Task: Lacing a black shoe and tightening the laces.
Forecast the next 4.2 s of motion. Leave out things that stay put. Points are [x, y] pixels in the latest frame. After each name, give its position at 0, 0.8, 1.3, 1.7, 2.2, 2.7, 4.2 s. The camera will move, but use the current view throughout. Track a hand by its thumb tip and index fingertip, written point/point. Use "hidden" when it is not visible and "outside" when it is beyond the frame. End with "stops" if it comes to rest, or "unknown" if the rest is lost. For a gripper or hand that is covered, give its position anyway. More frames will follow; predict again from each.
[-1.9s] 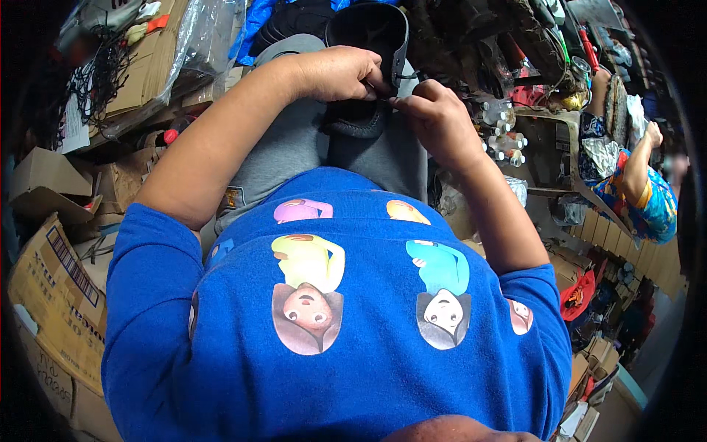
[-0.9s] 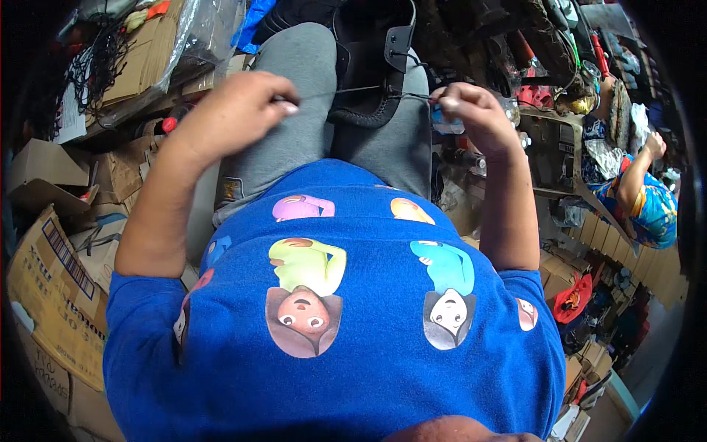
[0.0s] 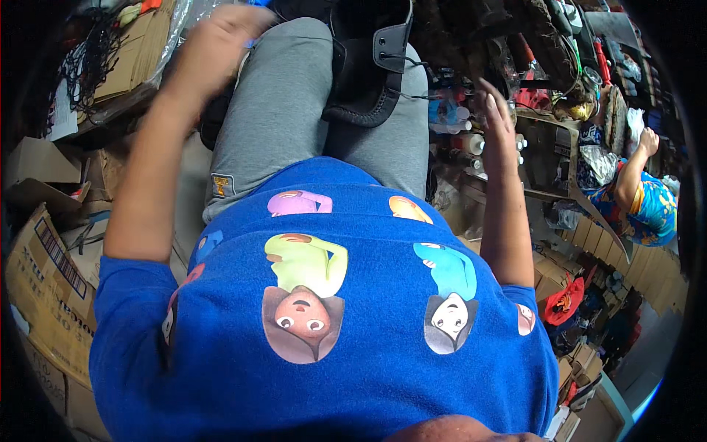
thin black lace: [414, 96] [407, 102] [414, 111] [408, 106] [396, 96] [376, 80] [387, 81]
left hand: [266, 20]/[266, 21] [352, 122]/[361, 100] [377, 59]/[387, 37] [383, 71]/[394, 59] [272, 0]/outside [338, 81]/[353, 74] [367, 82]/[366, 69]
right hand: [491, 96]/[480, 82] [460, 113]/[464, 118] [426, 104]/[415, 87] [429, 101]/[412, 85] [409, 99]/[404, 85] [419, 110]/[398, 85] [396, 90]/[394, 78]

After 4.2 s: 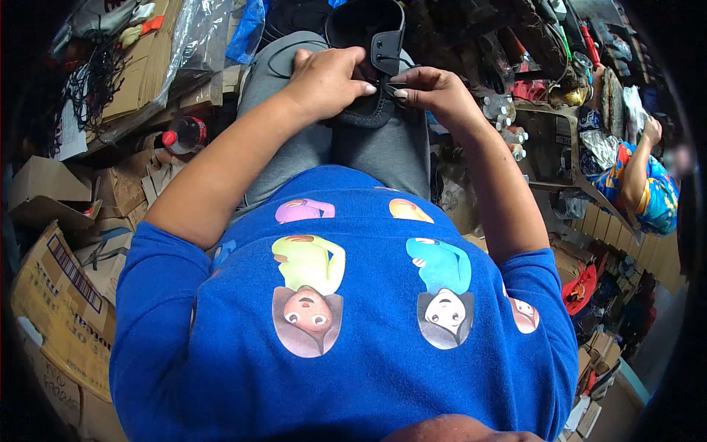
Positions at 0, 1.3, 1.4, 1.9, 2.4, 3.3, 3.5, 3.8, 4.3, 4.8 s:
thin black lace: [387, 86] [391, 86] [390, 83] [372, 79] [365, 78] [400, 88] [396, 91] [392, 91] [387, 84] [363, 88]
left hand: [367, 89]/[366, 76] [358, 88]/[365, 81] [354, 88]/[365, 81] [268, 62]/[268, 68] [124, 86]/[131, 88] [380, 85]/[385, 70] [382, 85]/[391, 73] [375, 90]/[388, 85] [368, 77]/[379, 67] [321, 117]/[326, 92]
right hand: [395, 94]/[393, 83] [411, 90]/[412, 83] [407, 89]/[403, 86] [441, 82]/[441, 87] [561, 112]/[555, 116] [411, 90]/[406, 80] [404, 95]/[400, 84] [407, 106]/[401, 94] [412, 91]/[407, 90] [463, 99]/[445, 102]

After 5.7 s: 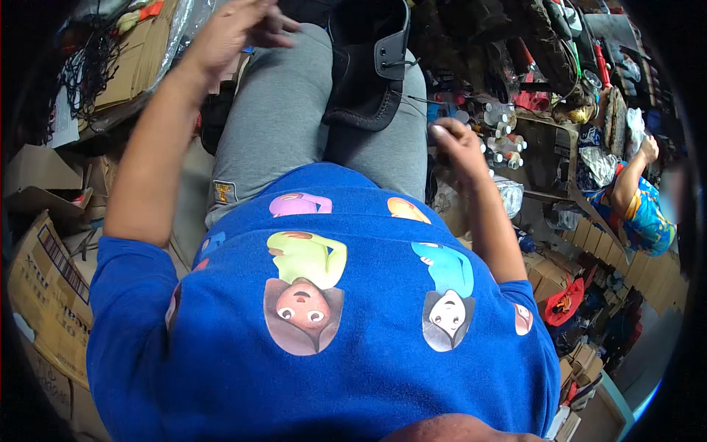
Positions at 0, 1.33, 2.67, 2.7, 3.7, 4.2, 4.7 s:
thin black lace: [418, 99] [410, 102] [371, 90] [370, 94] [385, 85] stops
left hand: outside/[274, 24] [368, 79]/[384, 67] [325, 82]/[346, 75] [332, 92]/[349, 86] [348, 77]/[361, 74] [360, 80]/[366, 73] [355, 74]/[358, 64]
right hand: [436, 131]/[436, 125] [431, 107]/[419, 93] [412, 111]/[397, 90] [411, 111]/[393, 89] [419, 96]/[400, 84] [416, 99]/[397, 83] [412, 97]/[402, 79]

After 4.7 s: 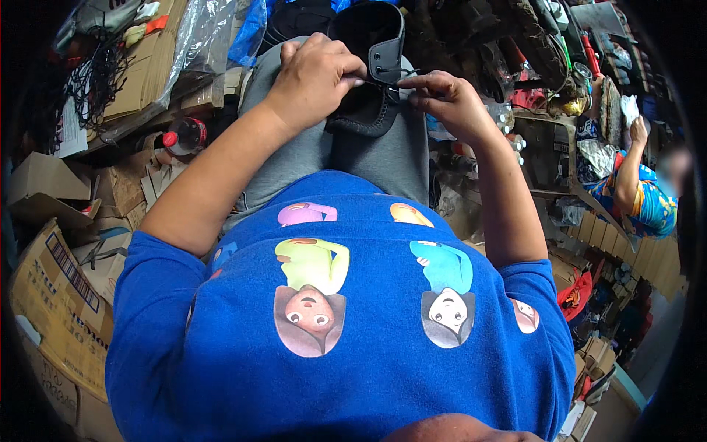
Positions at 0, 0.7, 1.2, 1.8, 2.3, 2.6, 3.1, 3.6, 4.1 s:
thin black lace: [387, 88] [391, 92] [394, 93] [393, 93] [392, 96] [398, 102] [409, 88] [405, 90] [395, 97]
left hand: [355, 82]/[358, 73] [378, 92]/[379, 77] [364, 89]/[364, 81] [319, 25]/[314, 13] [361, 91]/[358, 81] [346, 114]/[349, 105] [360, 93]/[352, 81] [350, 93]/[349, 80] [337, 94]/[334, 83]
right hand: [411, 101]/[401, 85] [397, 98]/[397, 88] [410, 97]/[417, 97] [404, 102]/[401, 96] [402, 104]/[402, 98] [406, 114]/[409, 111] [428, 84]/[432, 76] [421, 98]/[422, 89] [421, 94]/[415, 89]

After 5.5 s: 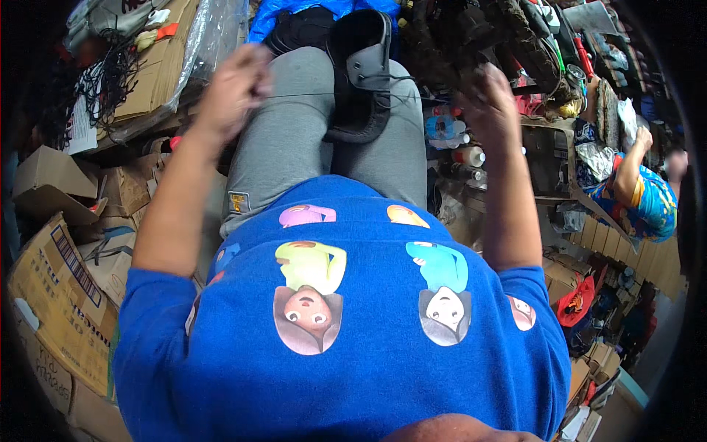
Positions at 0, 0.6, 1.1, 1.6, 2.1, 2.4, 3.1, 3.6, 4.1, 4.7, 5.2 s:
black leather shoe: [360, 76] [367, 82] [366, 81] [367, 84] [368, 84] [365, 82] [365, 82] [365, 82] [371, 94] [362, 87] [365, 86]
thin black lace: [359, 93] [402, 90] [392, 103] [386, 106] [383, 102] [366, 102] [406, 107] [406, 110] [410, 120] [416, 135] [414, 148]
left hand: [258, 61]/[268, 62] [370, 89]/[384, 65] [372, 98]/[379, 92] [360, 100]/[374, 98] [376, 80]/[385, 69] [322, 124]/[329, 98] [298, 8]/[286, 43] [281, 21]/[286, 17] [379, 104]/[375, 89] [376, 103]/[368, 84] [370, 99]/[375, 86]
right hand: [488, 72]/[478, 70] [419, 99]/[410, 87] [409, 114]/[401, 101] [409, 117]/[399, 111] [396, 107]/[394, 100] [443, 103]/[431, 107] [408, 120]/[425, 128] [418, 123]/[420, 135] [421, 108]/[420, 106] [435, 136]/[451, 139] [419, 117]/[406, 101]

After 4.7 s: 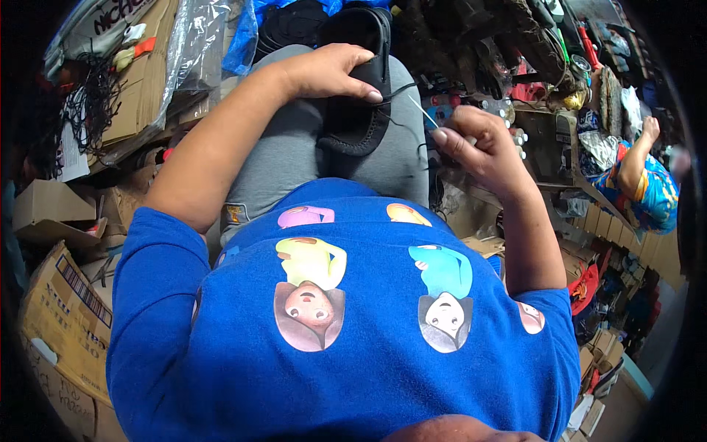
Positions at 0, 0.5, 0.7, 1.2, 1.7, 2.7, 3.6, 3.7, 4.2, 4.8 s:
black leather shoe: [357, 88] [359, 88] [359, 86] [361, 88] [364, 90] [377, 87] [378, 82] [378, 82] [377, 83] [363, 82]
thin black lace: [415, 138] [413, 150] [412, 147] [415, 140] [420, 135] [416, 127] [415, 118] stops
left hand: [372, 103]/[363, 83] [366, 100]/[371, 85] [342, 97]/[362, 77] [384, 96]/[393, 86] [381, 92]/[395, 86] [402, 94]/[407, 92] [397, 93]/[401, 92] [399, 93]/[402, 92] [396, 96]/[404, 91] [161, 9]/outside
right hand: [436, 139]/[452, 141] [418, 117]/[403, 101] [420, 114]/[404, 100] [424, 104]/[409, 95] [425, 106]/[412, 97] [432, 110]/[424, 104] [433, 112]/[425, 102] [429, 110]/[423, 100] [425, 106]/[417, 101] [410, 103]/[401, 93]

